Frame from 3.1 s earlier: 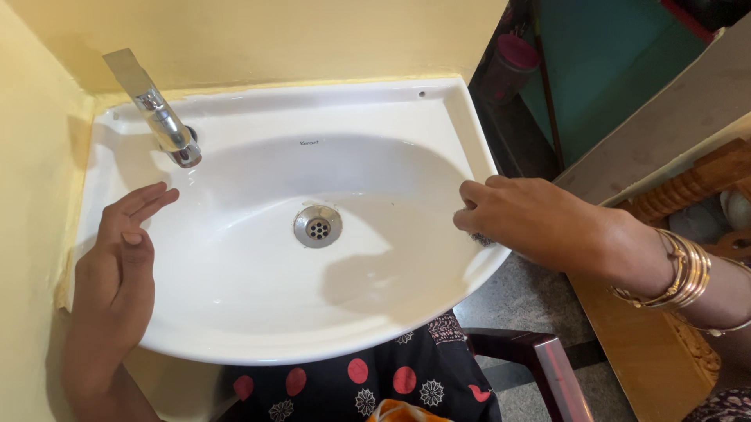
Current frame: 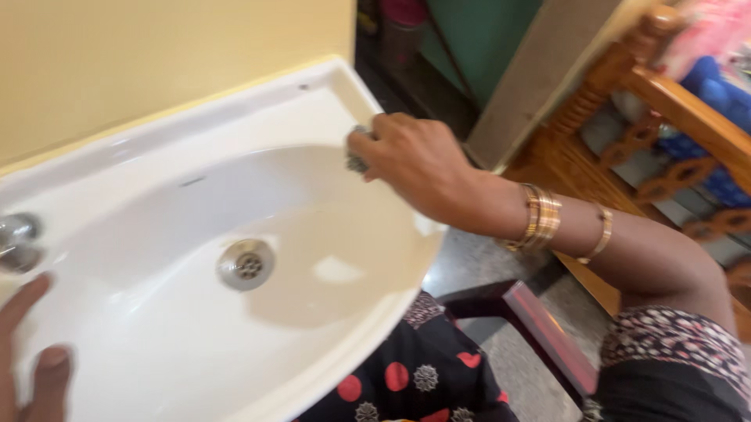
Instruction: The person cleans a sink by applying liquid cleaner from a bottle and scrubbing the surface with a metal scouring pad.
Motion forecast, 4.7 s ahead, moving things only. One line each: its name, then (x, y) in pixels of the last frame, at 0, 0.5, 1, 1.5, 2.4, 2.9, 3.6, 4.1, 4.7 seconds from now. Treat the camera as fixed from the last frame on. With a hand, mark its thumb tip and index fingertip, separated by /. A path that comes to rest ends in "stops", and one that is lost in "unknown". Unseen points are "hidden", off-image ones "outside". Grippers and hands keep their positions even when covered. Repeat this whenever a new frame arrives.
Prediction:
steel wool scouring pad: (358, 150) (324, 130) (304, 123) (246, 149) (108, 232) (200, 194) (147, 215) (151, 165) (157, 188)
left hand: (75, 334)/(47, 276) (5, 360)/outside outside outside outside outside outside outside outside
right hand: (365, 175)/(364, 148) (330, 144)/(327, 118) (305, 132)/(312, 118) (251, 166)/(255, 142) (124, 249)/(91, 241) (212, 211)/(204, 182) (165, 203)/(133, 200) (179, 150)/(127, 137) (203, 166)/(131, 189)

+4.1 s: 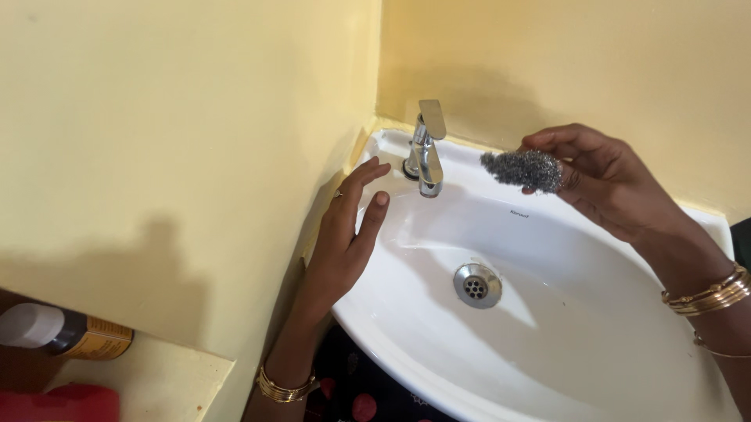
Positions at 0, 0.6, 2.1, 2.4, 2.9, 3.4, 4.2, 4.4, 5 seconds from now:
steel wool scouring pad: (524, 170) (509, 184) outside outside (620, 158) (510, 165) (454, 185) stops
left hand: (384, 195)/(385, 169) (386, 197)/(389, 170) (363, 193)/(366, 172) (368, 198)/(373, 173) (372, 203)/(375, 179) (382, 210)/(385, 183) (388, 208)/(391, 184) (385, 206)/(389, 183) (386, 198)/(389, 175)
right hand: (551, 175)/(533, 146) (547, 193)/(499, 174) outside outside (644, 170)/(628, 141) (526, 162)/(500, 151) (453, 209)/(443, 181) (458, 207)/(447, 183) (447, 199)/(437, 178)

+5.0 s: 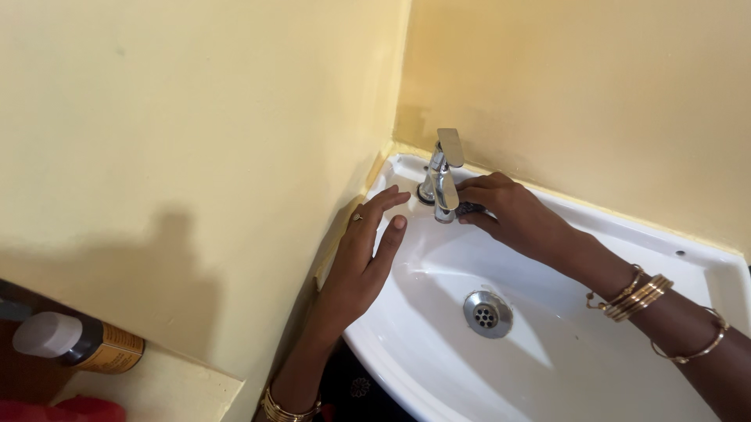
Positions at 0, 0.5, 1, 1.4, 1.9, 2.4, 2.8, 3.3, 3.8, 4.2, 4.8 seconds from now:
steel wool scouring pad: (469, 205) (480, 211) (499, 184) (503, 152) (479, 139) (458, 164) (461, 171) (460, 171) (463, 173) (461, 177) (461, 167)
left hand: (401, 220)/(405, 197) (404, 226)/(408, 203) (412, 230)/(411, 203) (423, 140)/(417, 120) (438, 97)/(443, 138) (415, 84)/(445, 141) (417, 85)/(441, 151) (419, 86)/(439, 150) (420, 87)/(439, 148) (420, 88)/(439, 151) (421, 89)/(439, 156)
right hand: (462, 223)/(452, 201) (478, 231)/(471, 207) (510, 198)/(481, 168) (499, 170)/(478, 135) (471, 159)/(462, 123) (467, 178)/(441, 149) (471, 183)/(443, 161) (479, 175)/(443, 162) (480, 180)/(445, 164) (475, 189)/(442, 169) (471, 180)/(442, 163)

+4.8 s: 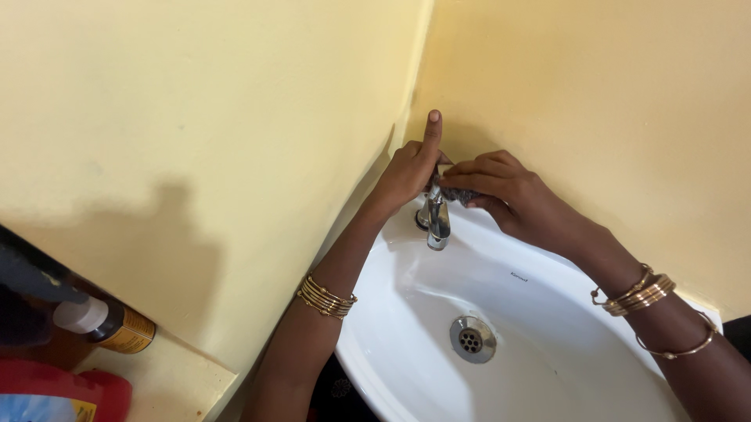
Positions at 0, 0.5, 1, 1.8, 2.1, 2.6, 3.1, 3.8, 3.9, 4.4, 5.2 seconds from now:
steel wool scouring pad: (460, 193) (461, 194) (460, 203) (453, 194) (447, 189) (446, 190) (449, 203) (448, 212) (450, 205) (451, 200) (452, 216)
right hand: (468, 207)/(442, 186) (473, 205)/(443, 186) (469, 214)/(441, 194) (467, 196)/(433, 184) (473, 186)/(433, 174) (468, 191)/(428, 176) (458, 210)/(427, 194) (452, 227)/(427, 198) (452, 222)/(426, 190) (456, 218)/(429, 189) (458, 232)/(429, 205)

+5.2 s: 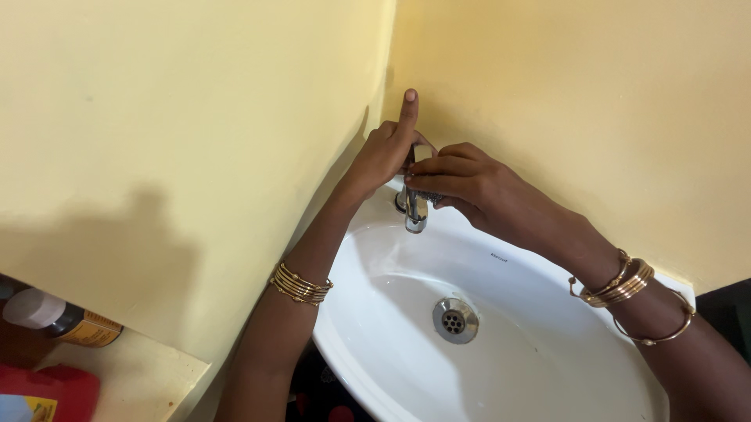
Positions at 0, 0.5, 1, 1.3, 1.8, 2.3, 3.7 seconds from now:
steel wool scouring pad: (431, 195) (446, 149) (443, 166) (445, 167) (445, 178) (443, 162) (441, 176)
left hand: (411, 94)/(428, 160) (413, 92)/(421, 146) (413, 91)/(420, 139) (413, 91)/(420, 140) (413, 92)/(418, 143) (414, 96)/(419, 144) (415, 97)/(422, 147)
right hand: (437, 211)/(407, 184) (453, 162)/(450, 127) (446, 177)/(436, 154) (447, 176)/(439, 155) (443, 186)/(436, 169) (443, 165)/(434, 151) (454, 193)/(432, 168)

